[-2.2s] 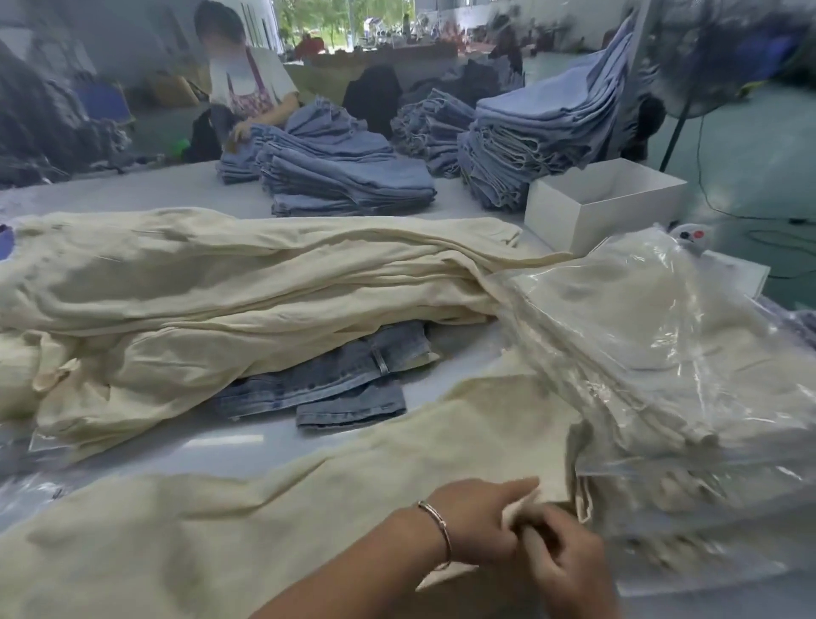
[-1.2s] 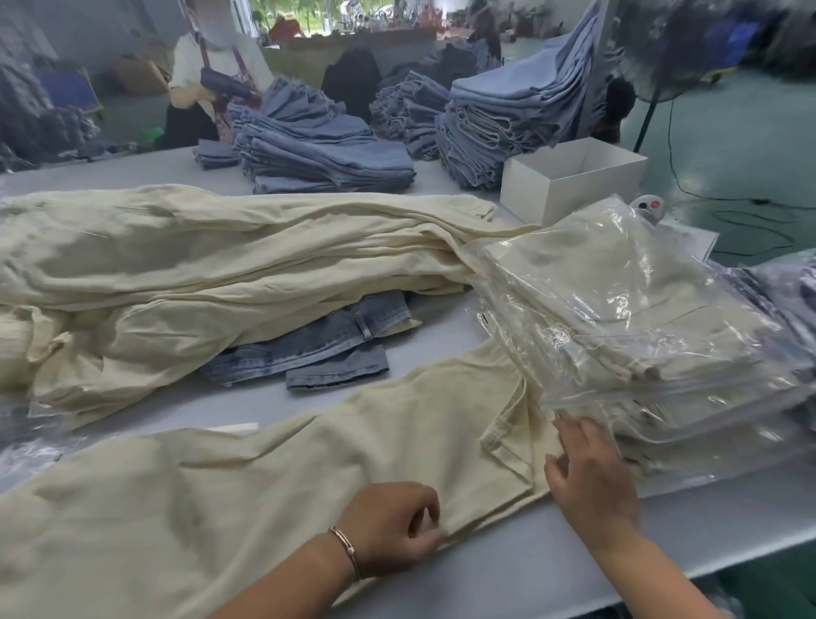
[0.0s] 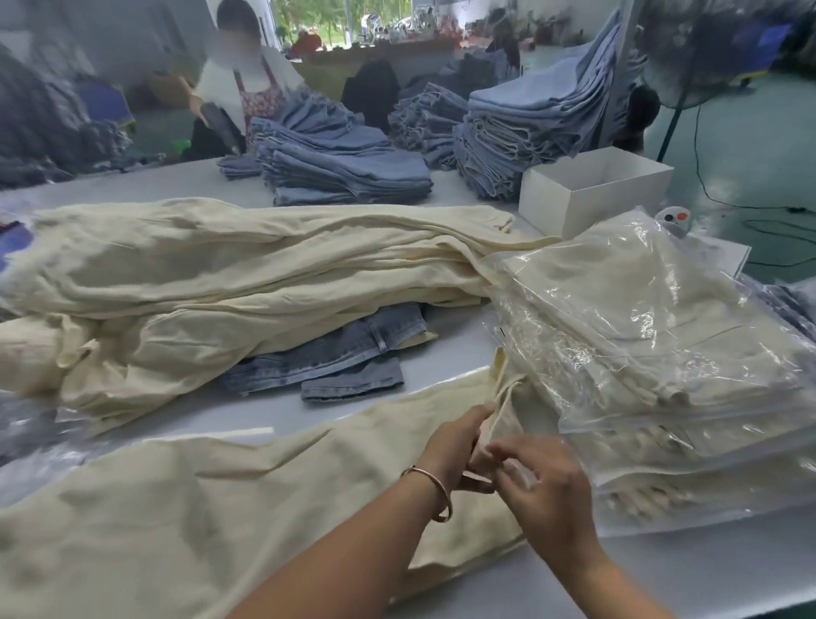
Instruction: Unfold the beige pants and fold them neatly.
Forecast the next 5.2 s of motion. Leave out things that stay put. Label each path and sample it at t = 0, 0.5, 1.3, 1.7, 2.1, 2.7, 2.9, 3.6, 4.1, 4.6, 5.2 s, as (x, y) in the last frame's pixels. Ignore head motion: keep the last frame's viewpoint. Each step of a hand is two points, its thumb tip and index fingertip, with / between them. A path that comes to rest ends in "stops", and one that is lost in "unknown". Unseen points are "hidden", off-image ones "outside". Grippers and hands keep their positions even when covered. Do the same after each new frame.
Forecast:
beige pants: (255, 510) (196, 551) (293, 491) (276, 497) (101, 556) (109, 556) (115, 554) (112, 549) (127, 551) (228, 521) (283, 518)
left hand: (509, 422)/(510, 448) (324, 427)/(316, 410) (427, 478)/(428, 437) (384, 447)/(386, 417) (191, 435)/(209, 418) (187, 495)/(188, 498) (183, 521)/(180, 521) outside outside (303, 548)/(302, 502) (171, 515)/(147, 535)
right hand: (491, 456)/(492, 444) (486, 388)/(470, 409) (576, 386)/(535, 371) (598, 411)/(537, 381) (277, 390)/(268, 365) (217, 549)/(244, 515) (225, 505)/(239, 457) (126, 562)/(184, 484) (166, 546)/(193, 489) (314, 458)/(316, 442) (354, 470)/(369, 453)

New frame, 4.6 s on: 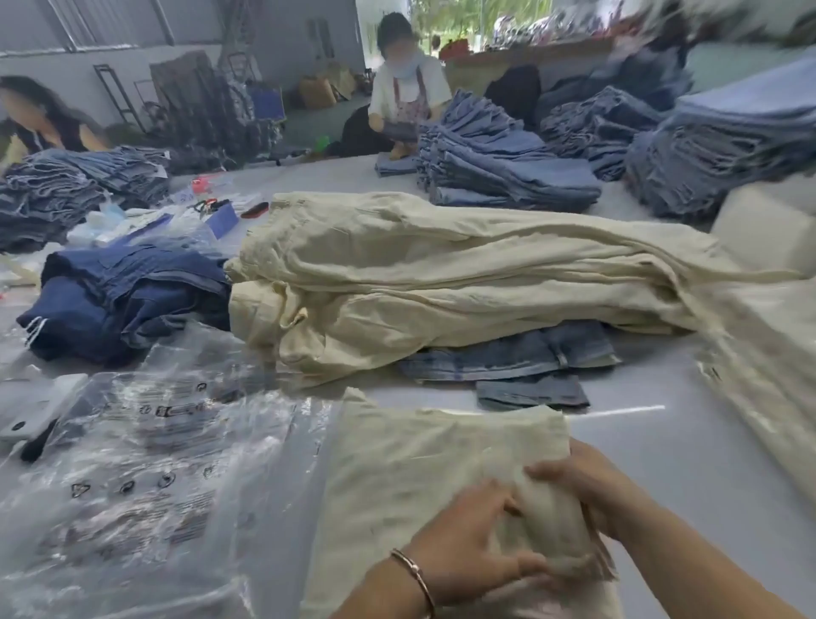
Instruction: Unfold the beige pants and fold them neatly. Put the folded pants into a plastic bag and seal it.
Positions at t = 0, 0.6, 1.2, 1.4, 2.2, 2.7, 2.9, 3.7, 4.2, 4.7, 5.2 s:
beige pants: (446, 504) (476, 513) (489, 501) (502, 493) (501, 494) (485, 492) (496, 490) (496, 507) (509, 443) (422, 482) (440, 521)
clear printed plastic bag: (140, 485) (140, 485) (140, 485) (140, 485) (140, 485) (155, 486) (180, 487) (217, 494) (206, 499) (191, 500) (252, 488)
left hand: (544, 558)/(525, 508) (373, 480)/(347, 492) (378, 428)/(382, 418) (437, 438)/(429, 402) (128, 607)/(157, 555) (180, 557)/(178, 563) (254, 530)/(245, 544) (340, 496)/(348, 490) (310, 492)/(303, 531) (299, 438)/(309, 447) (375, 419)/(375, 439)
right hand: (527, 465)/(520, 449) (557, 486)/(569, 473) (531, 414)/(545, 360) (477, 453)/(476, 407) (481, 441)/(461, 388) (473, 442)/(479, 416) (474, 440)/(482, 418) (505, 585)/(458, 483) (507, 437)/(486, 426) (433, 508)/(410, 406) (422, 524)/(387, 473)

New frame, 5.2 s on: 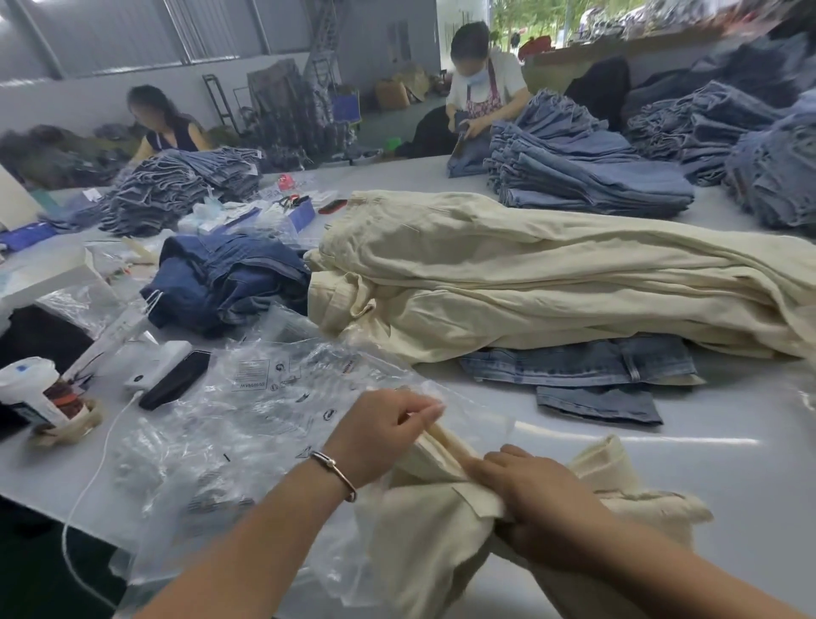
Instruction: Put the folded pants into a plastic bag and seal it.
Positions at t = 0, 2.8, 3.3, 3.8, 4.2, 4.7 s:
beige pants: (497, 510) hidden hidden (491, 452) (500, 460) (504, 457)
clear printed plastic bag: (325, 453) (512, 451) (498, 436) (498, 462) (506, 474) (508, 472)
left hand: (442, 405)/(441, 423) (428, 543)/(448, 478) (404, 548)/(444, 491) (398, 585)/(433, 552) (396, 568)/(391, 550) (372, 577)/(377, 561)

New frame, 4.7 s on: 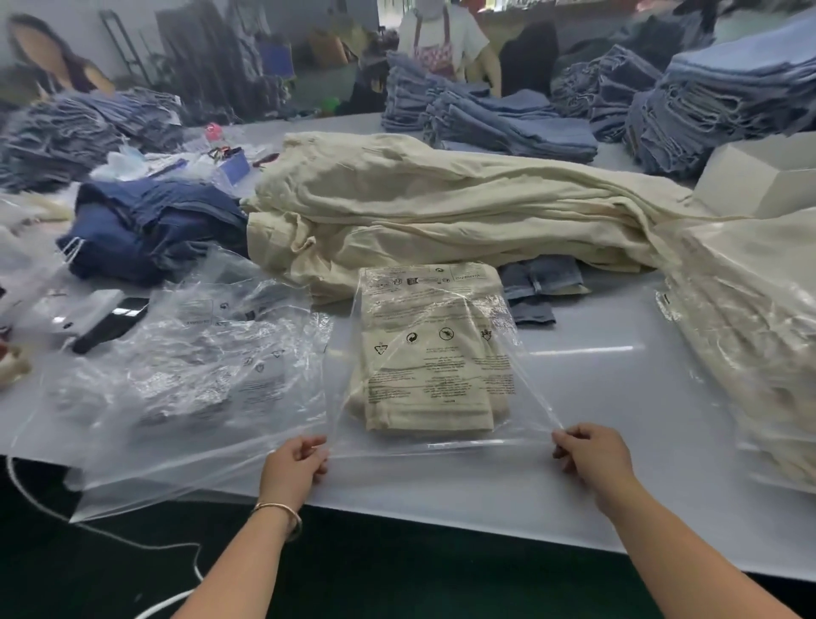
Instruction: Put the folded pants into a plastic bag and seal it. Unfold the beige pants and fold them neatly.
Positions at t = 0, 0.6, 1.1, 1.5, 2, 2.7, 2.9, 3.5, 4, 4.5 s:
beige pants: (430, 351) (422, 354) (426, 357) (431, 357) (432, 357) (437, 368) (471, 360) outside outside (773, 274)
clear printed plastic bag: (433, 364) (425, 365) (428, 365) (437, 363) (435, 365) (434, 368) (468, 360) outside outside (774, 277)
left hand: (321, 452)/(325, 440) (514, 454)/(521, 477) (533, 453)/(535, 456) (360, 443)/(358, 451) (305, 415)/(306, 441) (405, 360)/(404, 366) (447, 337)/(449, 333) outside (759, 280)/(765, 277) (549, 264)/(552, 269)
right hand: (555, 434)/(556, 451) (543, 444)/(540, 463) (536, 445)/(539, 466) (555, 438)/(564, 459) (569, 430)/(585, 444) (460, 372)/(475, 362) (502, 354)/(506, 336) outside outside (634, 244)/(631, 225)

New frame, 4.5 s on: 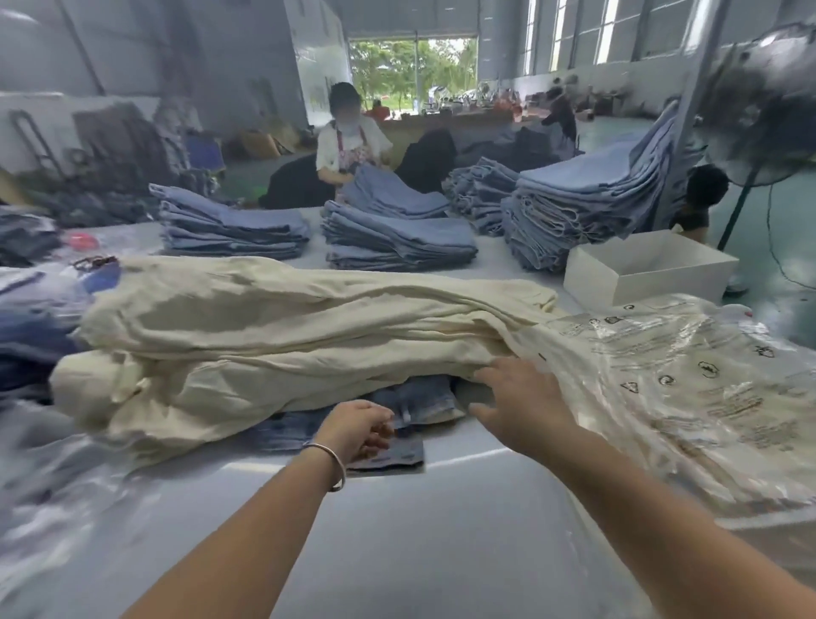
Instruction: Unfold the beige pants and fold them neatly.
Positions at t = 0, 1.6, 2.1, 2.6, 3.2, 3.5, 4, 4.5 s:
beige pants: (293, 306) (256, 303) (225, 332) (247, 477) (87, 609) (185, 594) (115, 605) outside
left hand: (390, 416)/(395, 421) (181, 334)/(187, 318) (110, 321)/(166, 323) (116, 439)/(149, 418) outside outside outside outside
right hand: (468, 396)/(469, 368) (289, 275)/(286, 274) (213, 365)/(221, 365) (279, 523)/(273, 482) unknown

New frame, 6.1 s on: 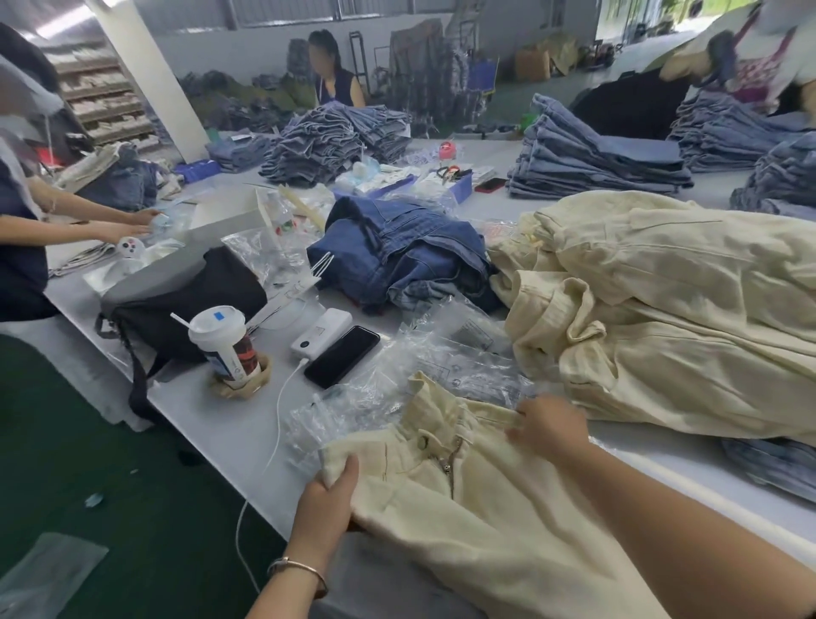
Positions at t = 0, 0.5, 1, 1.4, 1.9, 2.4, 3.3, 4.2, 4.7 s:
beige pants: (548, 536) (560, 448) (554, 504) (557, 550) (577, 534) (591, 499) (545, 512) (643, 536) outside
left hand: (357, 456)/(365, 475) (320, 442)/(330, 457) (327, 498)/(347, 473) (324, 488)/(362, 463) (416, 491)/(386, 459) (423, 421)/(427, 432) (359, 457)/(339, 429) outside outside
right hand: (516, 421)/(520, 423) (571, 285)/(561, 279) (517, 406)/(517, 362) (506, 419)/(503, 426) (554, 342)/(548, 357) (567, 334)/(583, 347) (494, 467)/(492, 422) outside outside

